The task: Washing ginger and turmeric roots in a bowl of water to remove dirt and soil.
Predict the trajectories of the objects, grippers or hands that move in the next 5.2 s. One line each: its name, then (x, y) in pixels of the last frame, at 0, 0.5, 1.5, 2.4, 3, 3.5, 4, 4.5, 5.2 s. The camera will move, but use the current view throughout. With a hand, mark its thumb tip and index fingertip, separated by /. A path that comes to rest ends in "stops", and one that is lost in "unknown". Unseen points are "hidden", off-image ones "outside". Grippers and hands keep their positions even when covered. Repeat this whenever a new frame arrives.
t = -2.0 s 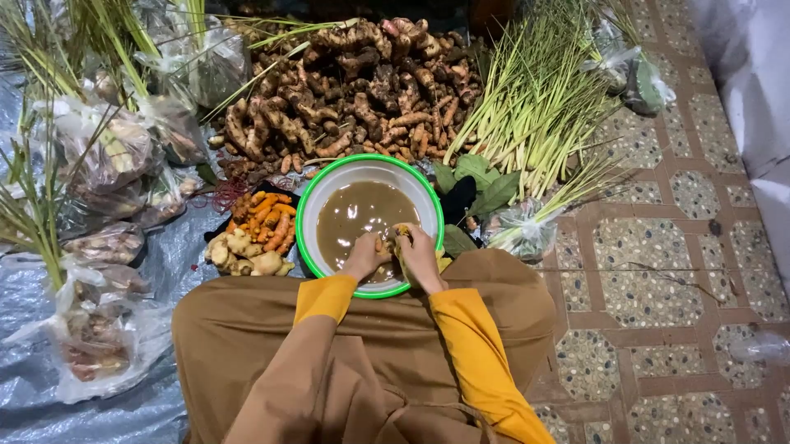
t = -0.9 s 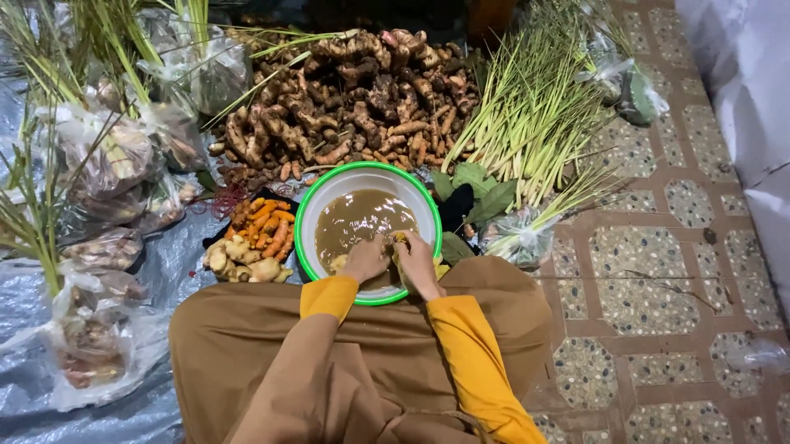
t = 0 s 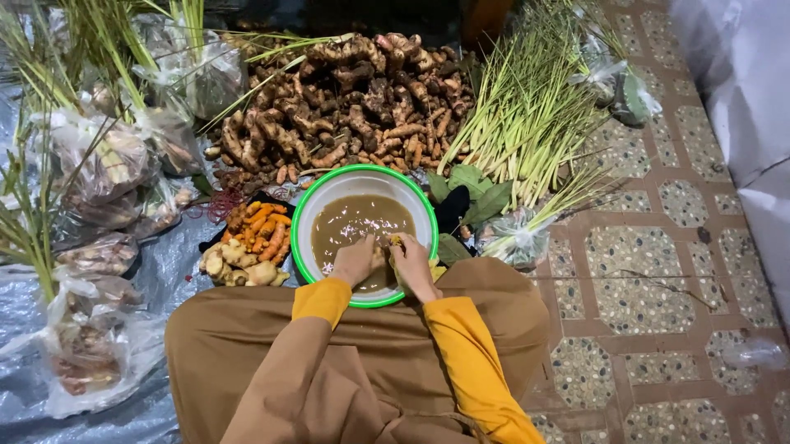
large knobby ginger root: (377, 257) (377, 258) (377, 260) hidden hidden hidden (347, 263) (360, 253) (359, 243)
left hand: (380, 254)/(369, 246) (380, 254)/(370, 259) (381, 260)/(370, 258) (378, 251)/(365, 261) (380, 263)/(367, 265) (381, 262)/(370, 266) (380, 252)/(370, 261) (366, 254)/(357, 242) (362, 249)/(347, 228)

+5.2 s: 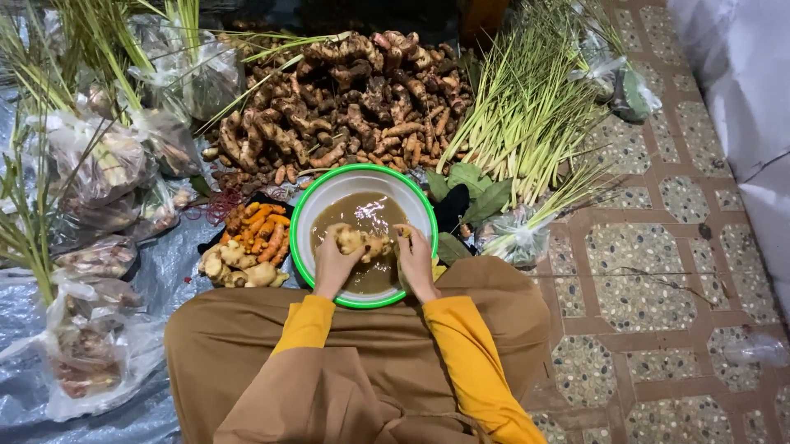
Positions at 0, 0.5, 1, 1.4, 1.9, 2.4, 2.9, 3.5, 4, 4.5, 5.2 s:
yellow-green scrubbing cloth: (402, 237) (398, 250) (394, 242) (391, 248) (391, 249) (399, 252) (391, 255) (393, 253) (400, 254) (399, 250) (391, 246)
left hand: (363, 248)/(347, 226) (355, 235)/(346, 223) (354, 235)/(341, 226) (360, 239)/(344, 230) (365, 240)/(347, 231) (366, 244)/(348, 235) (362, 241)/(348, 234) (371, 242)/(349, 234) (366, 244)/(349, 233) (358, 239)/(345, 234) (362, 237)/(350, 231)
right hand: (401, 236)/(392, 224) (402, 231)/(390, 224) (390, 240)/(391, 215) (380, 252)/(376, 236) (383, 248)/(380, 247) (399, 224)/(388, 226) (381, 249)/(378, 237) (388, 243)/(386, 253) (407, 231)/(381, 238) (383, 251)/(387, 237) (383, 248)/(381, 236)

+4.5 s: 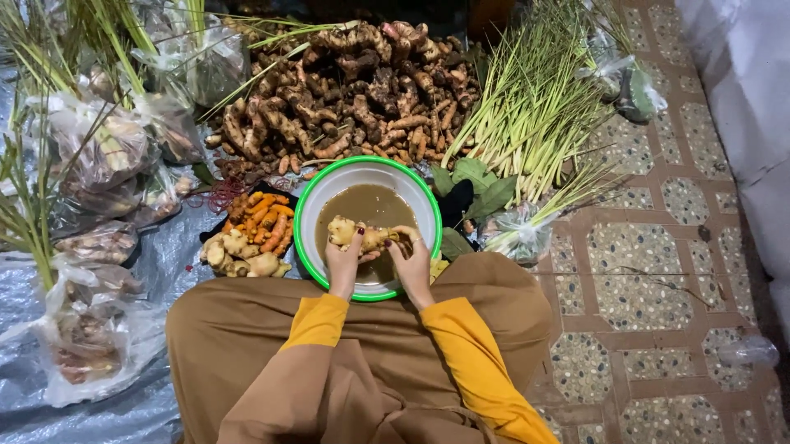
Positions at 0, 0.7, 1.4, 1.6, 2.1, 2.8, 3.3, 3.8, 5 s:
large knobby ginger root: (359, 236) (361, 235) (364, 233) (364, 234) (363, 239) (362, 244) (362, 245) (372, 247) (373, 248)
left hand: (360, 231)/(347, 226) (364, 229)/(351, 223) (349, 230)/(347, 221) (355, 232)/(349, 222) (357, 233)/(356, 228) (370, 239)/(360, 232) (367, 236)/(358, 236) (379, 240)/(367, 238) (377, 243)/(366, 236)
right hand: (385, 244)/(390, 230) (385, 241)/(383, 228) (403, 234)/(407, 226) (410, 240)/(410, 220) (373, 249)/(380, 240) (380, 250)/(386, 248) (382, 247)/(389, 246) (394, 235)/(397, 234) (395, 242)/(399, 237)

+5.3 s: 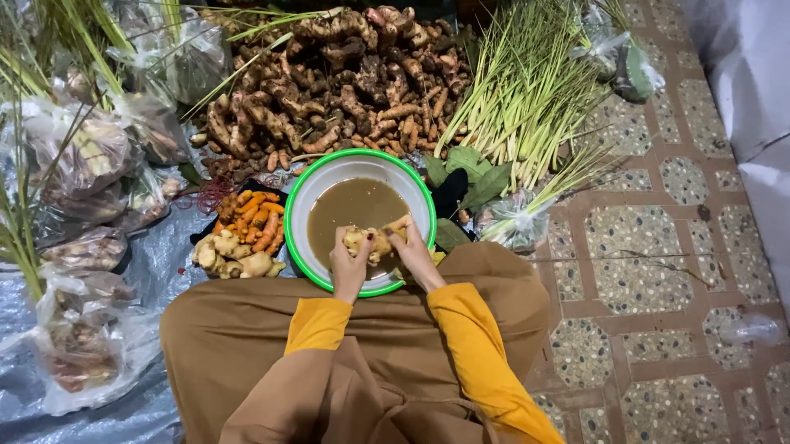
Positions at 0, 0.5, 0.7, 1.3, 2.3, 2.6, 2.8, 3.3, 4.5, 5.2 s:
left hand: (370, 238)/(359, 231) (375, 239)/(363, 233) (378, 242)/(366, 232) (377, 241)/(366, 235) (367, 234)/(356, 228) (367, 239)/(361, 232) (377, 247)/(362, 230) (385, 250)/(372, 230) (370, 244)/(361, 233) (361, 239)/(357, 234)
right hand: (389, 231)/(392, 229) (383, 249)/(388, 242) (384, 244)/(389, 239) (380, 236)/(392, 236) (405, 219)/(401, 217) (378, 241)/(378, 219) (381, 239)/(375, 217) (388, 228)/(379, 222) (381, 242)/(374, 227) (380, 249)/(374, 230)

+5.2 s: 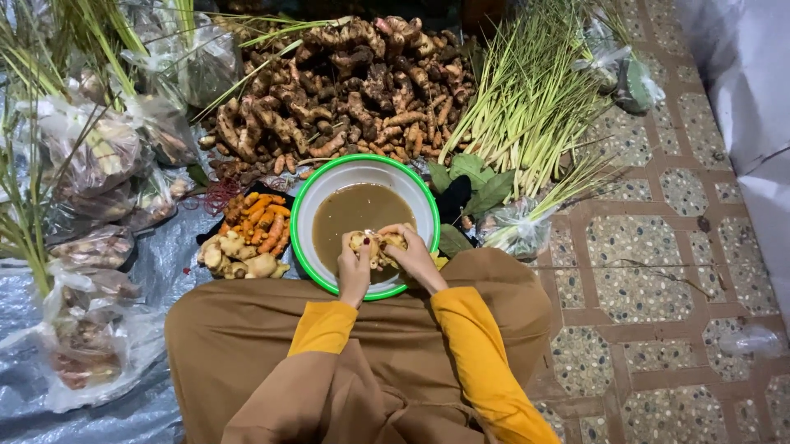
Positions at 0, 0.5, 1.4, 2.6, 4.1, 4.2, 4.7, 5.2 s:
large knobby ginger root: (374, 247) (373, 249) (379, 246) (383, 251) (387, 236) (389, 238) (395, 242) (388, 251)
yellow-green scrubbing cloth: (394, 242) (395, 243) (402, 242) (399, 235) (404, 236) (406, 241) (412, 257) (406, 248)
left hand: (364, 243)/(361, 237) (363, 245)/(363, 238) (373, 245)/(370, 233) (381, 247)/(382, 239) (383, 253)/(376, 229) (389, 255)/(380, 231) (379, 248)/(383, 231) (374, 244)/(383, 250)
right hand: (384, 252)/(378, 233) (386, 250)/(380, 235) (402, 226)/(389, 226) (389, 236)/(392, 212) (403, 223)/(399, 198) (403, 224)/(399, 203) (421, 212)/(406, 213) (402, 218)/(399, 227)

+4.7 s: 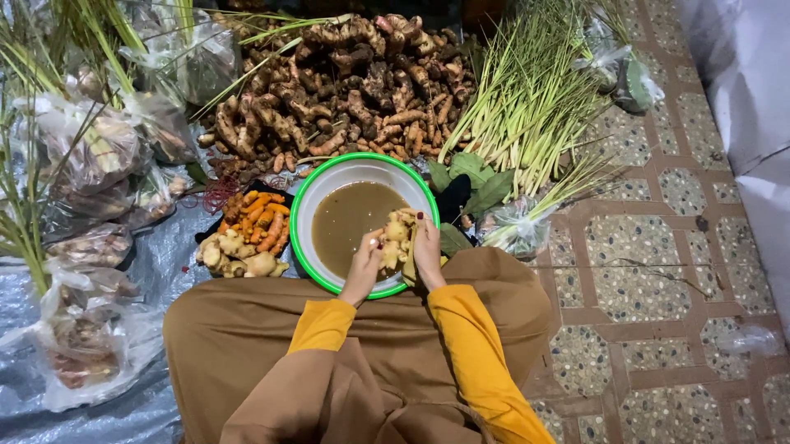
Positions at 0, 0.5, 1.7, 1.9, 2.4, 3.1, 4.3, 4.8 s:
large knobby ginger root: (394, 242) (387, 250) (376, 245) (378, 251) (386, 248) (382, 247) (368, 249) (375, 250)
yellow-green scrubbing cloth: (411, 257) (405, 248) (397, 239) (396, 237) (403, 226) (402, 225) (389, 232) (397, 236)
left hand: (378, 248)/(383, 231) (373, 243)/(383, 249) (359, 238)/(370, 234) (365, 235)/(379, 239) (382, 247)/(391, 235) (363, 236)/(378, 239) (347, 239)/(360, 242) (360, 236)/(375, 236)
right hand: (420, 212)/(405, 213) (401, 218)/(398, 226) (376, 246)/(375, 236) (380, 235)/(379, 227) (402, 221)/(399, 218) (396, 219)/(393, 218) (381, 232)/(378, 231) (396, 224)/(392, 225)

